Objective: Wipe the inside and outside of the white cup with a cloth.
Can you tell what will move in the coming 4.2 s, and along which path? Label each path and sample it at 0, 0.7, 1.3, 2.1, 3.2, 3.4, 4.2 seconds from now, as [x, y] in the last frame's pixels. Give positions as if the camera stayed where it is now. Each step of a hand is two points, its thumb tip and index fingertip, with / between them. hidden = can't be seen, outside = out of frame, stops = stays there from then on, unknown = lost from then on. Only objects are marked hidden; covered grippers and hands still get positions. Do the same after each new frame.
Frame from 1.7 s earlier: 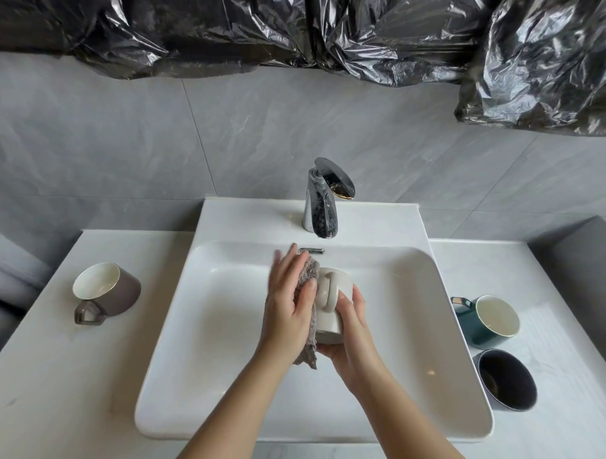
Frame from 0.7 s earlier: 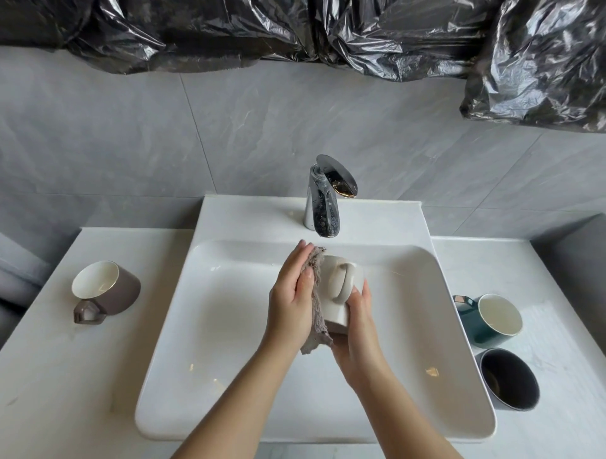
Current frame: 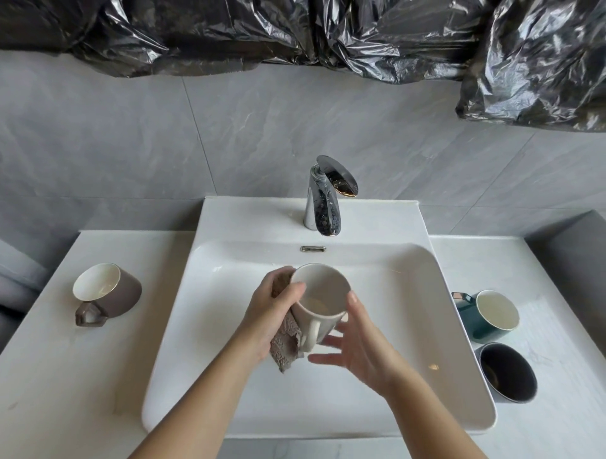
white cup: [318, 301] [317, 312] [308, 328] [311, 310] [308, 320] [308, 330] [307, 318]
gray-brown cloth: [285, 336] [286, 311] [271, 325] [276, 299] [288, 286] [283, 298] [277, 296]
left hand: [306, 284]/[302, 271] [283, 266]/[307, 262] [308, 273]/[319, 273] [290, 293]/[281, 266] [290, 268]/[316, 272] [315, 293]/[316, 277] [273, 271]/[291, 272]
right hand: [339, 293]/[313, 294] [327, 310]/[317, 296] [322, 323]/[330, 272] [312, 316]/[301, 306] [321, 326]/[316, 292] [319, 325]/[312, 298] [319, 316]/[303, 300]

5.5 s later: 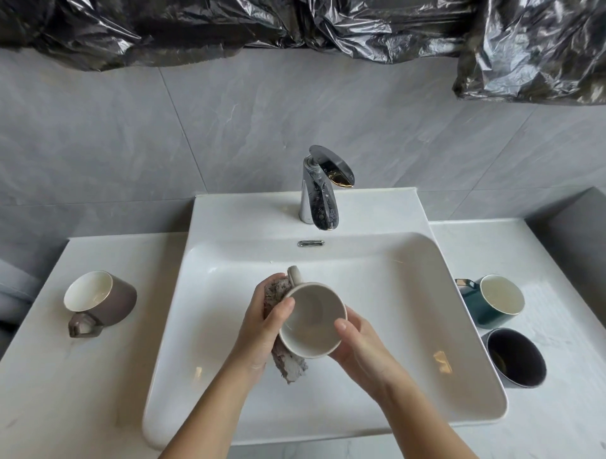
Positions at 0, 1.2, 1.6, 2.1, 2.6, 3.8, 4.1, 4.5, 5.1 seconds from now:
white cup: [312, 320] [309, 318] [318, 328] [310, 353] [313, 334] [316, 318] [318, 321] [316, 311] [309, 304]
gray-brown cloth: [279, 326] [268, 313] [278, 315] [279, 302] [283, 294] [281, 286] [275, 317] [284, 340] [276, 303]
left hand: [294, 301]/[291, 280] [289, 276]/[280, 269] [289, 284]/[295, 273] [287, 295]/[303, 298] [296, 293]/[304, 281] [282, 271]/[291, 260] [278, 280]/[290, 280] [301, 324]/[290, 286] [298, 313]/[272, 271]
right hand: [320, 321]/[305, 303] [321, 325]/[320, 288] [329, 331]/[316, 293] [324, 348]/[313, 309] [326, 335]/[319, 302] [331, 324]/[322, 289] [333, 320]/[318, 291] [329, 309]/[311, 297] [314, 306]/[320, 289]

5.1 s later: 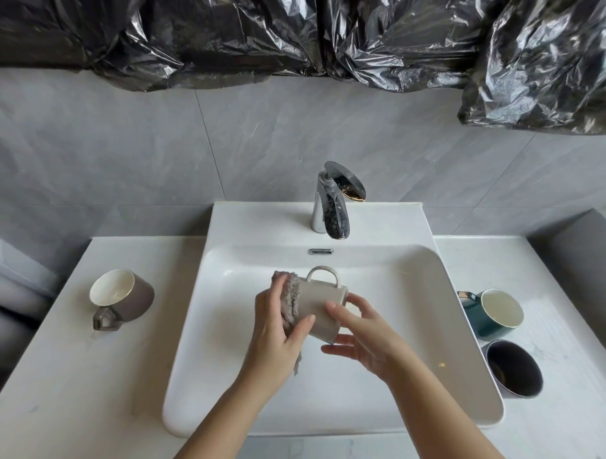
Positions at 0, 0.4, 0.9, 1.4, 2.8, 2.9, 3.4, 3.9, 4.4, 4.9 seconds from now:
white cup: [320, 308] [324, 314] [330, 308] [343, 306] [286, 331] [286, 334] [295, 335] [364, 325] [524, 292] [594, 301]
gray-brown cloth: [290, 305] [289, 303] [292, 345] [295, 300] [130, 328] [142, 336] [151, 382] stops
left hand: [309, 315]/[287, 275] [292, 301]/[297, 270] [296, 278]/[306, 295] [296, 290]/[301, 282] [136, 328]/[138, 305] [151, 339]/[150, 317] [167, 305]/[169, 289] [345, 305]/[357, 310] [526, 328]/[489, 275] [516, 329]/[517, 285]
right hand: [325, 309]/[329, 294] [334, 325]/[320, 293] [332, 341]/[348, 286] [355, 323]/[345, 286] [294, 348]/[299, 306] [296, 351]/[300, 309] [304, 358]/[313, 308] [387, 362]/[388, 277] [568, 305]/[521, 262] [578, 315]/outside

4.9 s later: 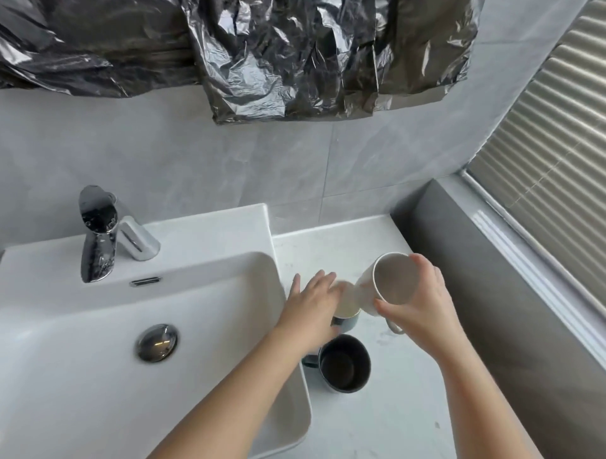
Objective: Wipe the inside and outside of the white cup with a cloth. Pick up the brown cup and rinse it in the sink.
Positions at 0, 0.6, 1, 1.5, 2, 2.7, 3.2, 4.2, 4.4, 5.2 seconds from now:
white cup: [388, 284] [383, 313] [385, 319] stops
brown cup: outside outside outside outside outside outside outside [122, 339] [111, 333] [111, 318]
left hand: [341, 323]/[343, 276] [336, 350]/[342, 302] [335, 339]/[340, 298] [105, 402]/[119, 392] outside outside outside [43, 380]/[70, 381] [75, 379]/[78, 384] [80, 343]/[101, 354]
right hand: [376, 301]/[402, 257] [368, 331]/[397, 293] [364, 323]/[399, 287] [175, 403]/[190, 361] outside/[63, 437] outside/[51, 414] outside/[47, 415] [158, 341]/[138, 315] [156, 326]/[141, 304] [108, 233]/[125, 197]

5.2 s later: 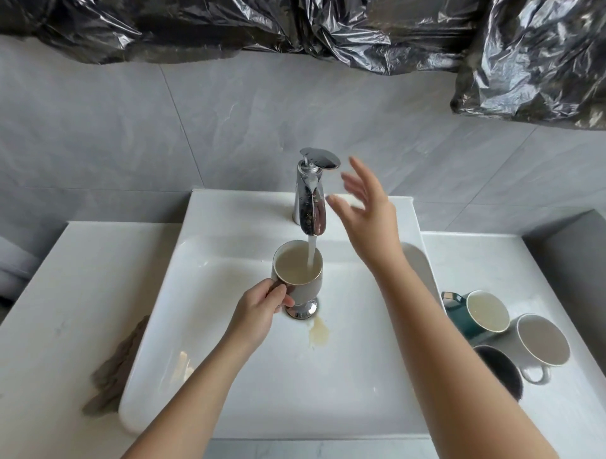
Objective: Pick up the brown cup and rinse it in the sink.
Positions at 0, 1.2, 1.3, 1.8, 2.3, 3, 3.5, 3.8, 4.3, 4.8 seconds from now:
brown cup: [297, 271] [305, 275] [308, 274] [314, 285] [315, 276] [313, 281] [314, 278] [313, 278] [313, 274] [309, 287]
left hand: [282, 286]/[291, 299] [307, 315]/[297, 308] [312, 308]/[305, 304] [302, 297]/[313, 292] [286, 307]/[297, 308] [297, 316]/[308, 309] [304, 309]/[315, 298] [290, 296]/[311, 290] [288, 317]/[298, 307] [286, 298]/[303, 295]
right hand: [329, 196]/[345, 166] [329, 287]/[327, 301] [326, 286]/[332, 297] [325, 291]/[333, 262] [321, 282]/[340, 251] [317, 291]/[319, 259] [323, 282]/[326, 260] [312, 277]/[329, 251] [313, 278]/[331, 257] [315, 278]/[322, 257]

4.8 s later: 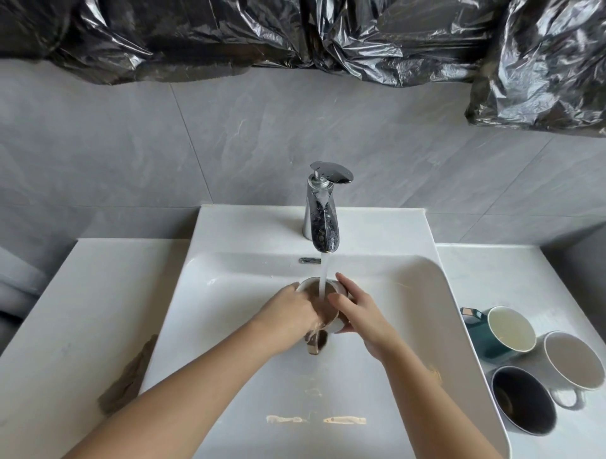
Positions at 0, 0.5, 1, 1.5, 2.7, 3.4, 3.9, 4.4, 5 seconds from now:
left hand: [297, 316]/[315, 313] [300, 318]/[328, 300] [317, 334]/[332, 317] [299, 343]/[313, 333] [310, 320]/[316, 312] [313, 332]/[320, 329] [320, 312]/[321, 297] [330, 293]/[329, 303] [310, 279]/[325, 287]
right hand: [327, 296]/[334, 273] [328, 309]/[339, 276] [330, 305]/[349, 276] [333, 308]/[325, 291] [326, 299]/[331, 271] [333, 287]/[323, 282] [327, 280]/[312, 287] [338, 280]/[319, 283] [330, 284]/[319, 279]

